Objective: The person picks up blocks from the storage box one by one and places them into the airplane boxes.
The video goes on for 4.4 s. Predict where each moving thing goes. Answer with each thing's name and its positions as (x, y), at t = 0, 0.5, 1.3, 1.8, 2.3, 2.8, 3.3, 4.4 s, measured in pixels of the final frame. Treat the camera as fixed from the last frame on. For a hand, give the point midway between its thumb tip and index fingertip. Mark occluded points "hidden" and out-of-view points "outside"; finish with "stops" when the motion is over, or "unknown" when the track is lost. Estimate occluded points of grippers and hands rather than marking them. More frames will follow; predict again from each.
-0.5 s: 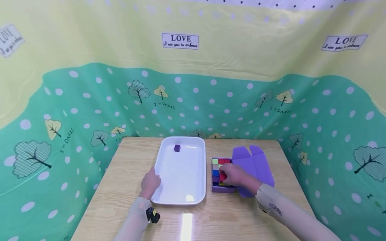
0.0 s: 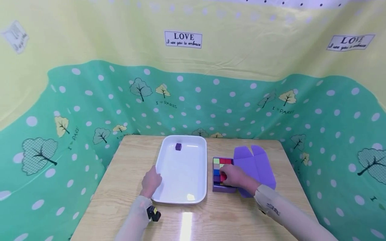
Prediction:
dark purple block: (179, 147) (179, 147) (179, 147) (179, 147) (179, 147) (176, 150) (192, 159) (231, 175)
right hand: (221, 181) (220, 182) (208, 172) (176, 159) (172, 153) (174, 158) (190, 163) (229, 178)

